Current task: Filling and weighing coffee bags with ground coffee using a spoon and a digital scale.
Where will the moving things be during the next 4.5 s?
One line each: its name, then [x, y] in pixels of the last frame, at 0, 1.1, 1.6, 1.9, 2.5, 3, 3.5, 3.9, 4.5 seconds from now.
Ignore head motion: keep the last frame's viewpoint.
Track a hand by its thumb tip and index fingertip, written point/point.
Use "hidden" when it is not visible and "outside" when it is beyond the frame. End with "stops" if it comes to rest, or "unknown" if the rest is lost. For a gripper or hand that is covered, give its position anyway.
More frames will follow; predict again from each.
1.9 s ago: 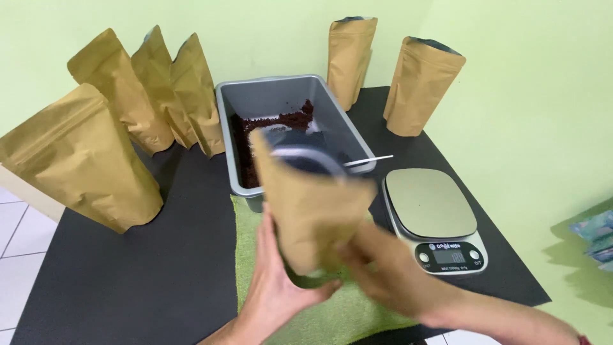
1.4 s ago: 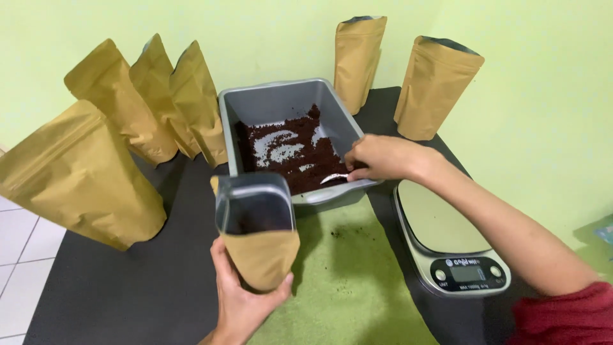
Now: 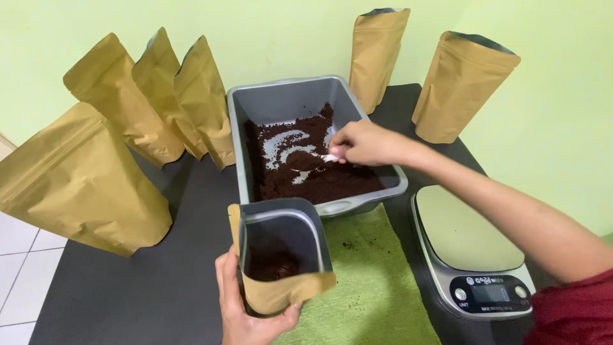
open kraft coffee pouch: [278, 259] [289, 238] [305, 213] [329, 230] [364, 194] [368, 212] [352, 233] [472, 184] [482, 181]
white plastic spoon: [324, 158] [316, 191] [363, 177] [350, 179] stops
left hand: [298, 303]/[236, 243] [304, 297]/[237, 238] [348, 284]/[277, 234] [361, 317]/[290, 228] [334, 273]/[310, 222] [325, 269]/[330, 255] [322, 283]/[324, 269] [436, 224]/[436, 228] [458, 228]/[451, 203]
right hand: [335, 150]/[340, 164] [362, 199]/[358, 183] [360, 161]/[357, 154] [434, 237]/[392, 213] [414, 257]/[422, 257] [404, 257]/[415, 266] [393, 269]/[385, 266] [501, 222]/[507, 239] [537, 221]/[533, 219]

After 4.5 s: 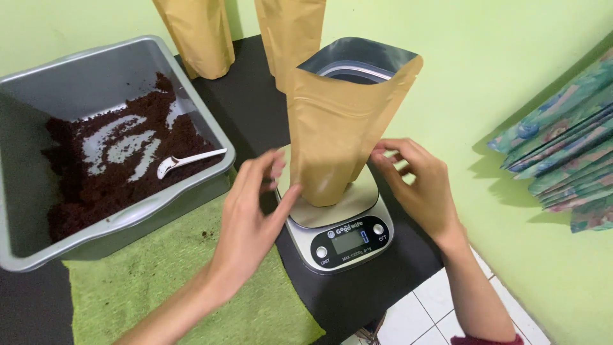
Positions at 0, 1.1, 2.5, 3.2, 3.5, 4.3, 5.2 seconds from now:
open kraft coffee pouch: [343, 125] [335, 122] [166, 215] [215, 338] [205, 342] [168, 277] [176, 260]
white plastic spoon: [190, 160] [190, 160] hidden [191, 161] [177, 153] [100, 319] [129, 303]
left hand: [295, 189]/[284, 163] [260, 274]/[254, 271] [72, 288]/[113, 261] outside outside [164, 326]/[56, 320] [163, 316]/[57, 299]
right hand: [378, 156]/[377, 155] [407, 193]/[401, 187] [182, 286]/[183, 280] [198, 160]/[211, 155] [194, 152]/[216, 148] [171, 299]/[172, 338] [119, 303]/[184, 313]

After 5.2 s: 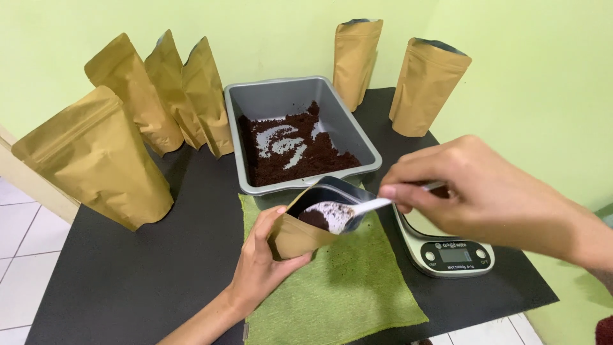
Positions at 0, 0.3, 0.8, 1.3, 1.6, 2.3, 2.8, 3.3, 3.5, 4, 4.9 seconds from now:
open kraft coffee pouch: [311, 225] [311, 222] [280, 199] [307, 217] [330, 231] [327, 235] [319, 224] [280, 196] [280, 196] [317, 200] [336, 182]
white plastic spoon: [359, 208] [362, 192] [382, 115] [362, 136] [426, 177] [392, 191] [369, 201] [391, 124] [379, 136] [367, 160] [367, 160]
left hand: [312, 254]/[280, 210] [311, 253]/[273, 210] [302, 238]/[254, 208] [308, 253]/[268, 207] [311, 260]/[288, 220] [318, 259]/[301, 223] [312, 256]/[287, 211] [301, 237]/[254, 202] [300, 237]/[252, 207] [334, 246]/[278, 204] [292, 211]/[294, 214]
right hand: [381, 195]/[398, 218] [392, 172]/[398, 199] [415, 112]/[413, 123] [383, 146]/[382, 141] [487, 184]/[477, 183] [376, 231]/[346, 247] [400, 183]/[408, 210] [431, 122]/[423, 134] [408, 143]/[402, 135] [375, 198]/[359, 185] [363, 207]/[362, 213]

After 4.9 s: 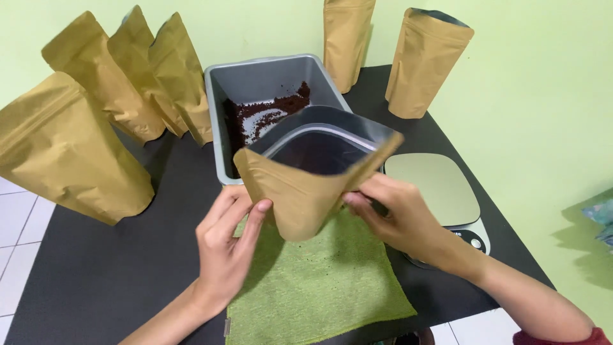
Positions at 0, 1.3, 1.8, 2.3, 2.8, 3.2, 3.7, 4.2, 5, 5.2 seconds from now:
open kraft coffee pouch: [311, 177] [482, 132] [480, 128] [480, 128] [480, 128] [480, 128] [495, 145] [269, 196] [252, 184] [250, 182]
white plastic spoon: [355, 148] [355, 148] [355, 148] [355, 148] [355, 148] [355, 148] [355, 148] [355, 148] [317, 129] [312, 141]
left hand: [267, 208]/[272, 211] [427, 162]/[421, 154] [395, 313]/[379, 310] unknown
right hand: [347, 201]/[346, 207] [483, 172]/[486, 177] [500, 219]/[495, 213] [499, 220]/[495, 213] [500, 216]/[499, 202] [495, 170]/[490, 151] [505, 177]/[513, 190] [326, 216]/[317, 196] [334, 126]/[333, 121] [334, 134]/[327, 139]

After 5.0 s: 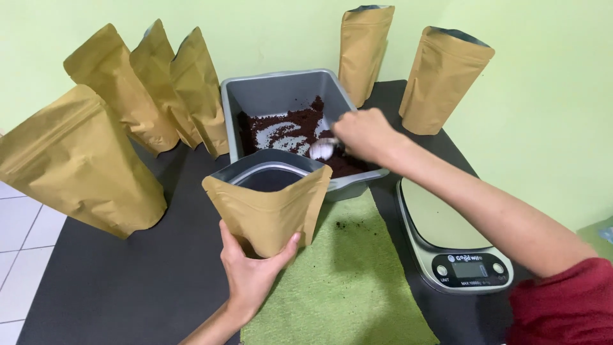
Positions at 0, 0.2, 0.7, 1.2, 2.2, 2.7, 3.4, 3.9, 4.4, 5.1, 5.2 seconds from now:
open kraft coffee pouch: [270, 204] [268, 202] [272, 203] [272, 203] [279, 202] [277, 202] [279, 202] [276, 202] [342, 225] [335, 241] [333, 236]
white plastic spoon: [332, 145] [327, 157] [339, 130] [345, 135] [342, 136] [345, 133] [296, 152] [364, 164] [358, 165] stops
left hand: [297, 238]/[245, 213] [297, 236]/[246, 211] [299, 238]/[248, 216] [299, 239]/[248, 214] [299, 239]/[257, 215] [299, 238]/[257, 215] [299, 238]/[256, 212] [299, 238]/[254, 214] [360, 281]/[296, 214] [304, 274]/[296, 262] [301, 274]/[294, 266]
right hand: [350, 142]/[348, 137] [350, 150]/[342, 155] [365, 128]/[359, 135] [369, 128]/[361, 136] [386, 139]/[374, 135] [370, 126]/[366, 134] [347, 143]/[336, 143] [377, 160]/[385, 157] [410, 233]/[386, 214] [382, 266]/[373, 255] [376, 269]/[370, 262]

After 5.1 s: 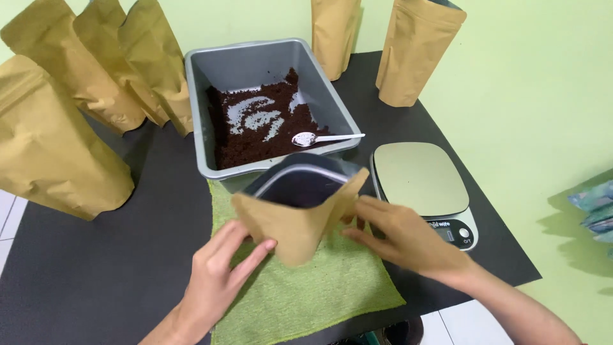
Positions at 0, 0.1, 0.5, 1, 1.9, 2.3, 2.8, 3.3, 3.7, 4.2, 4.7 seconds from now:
open kraft coffee pouch: [299, 211] [298, 206] [414, 163] [463, 122] [452, 125] [452, 125] [452, 125] [452, 125] [452, 125] [452, 125] [460, 129]
left hand: [269, 244]/[262, 233] [267, 244]/[261, 237] [347, 203]/[354, 189] [416, 145]/[421, 144] [377, 294]/[359, 295] [378, 291]/[360, 299] [397, 184]/[387, 152] [409, 219]/[399, 224] [402, 256]/[401, 254] [384, 193]/[367, 161] [414, 145]/[422, 141]
right hand: [345, 233]/[338, 223] [341, 236]/[336, 230] [427, 205]/[426, 208] [474, 161]/[473, 165] [490, 210]/[482, 211] stops

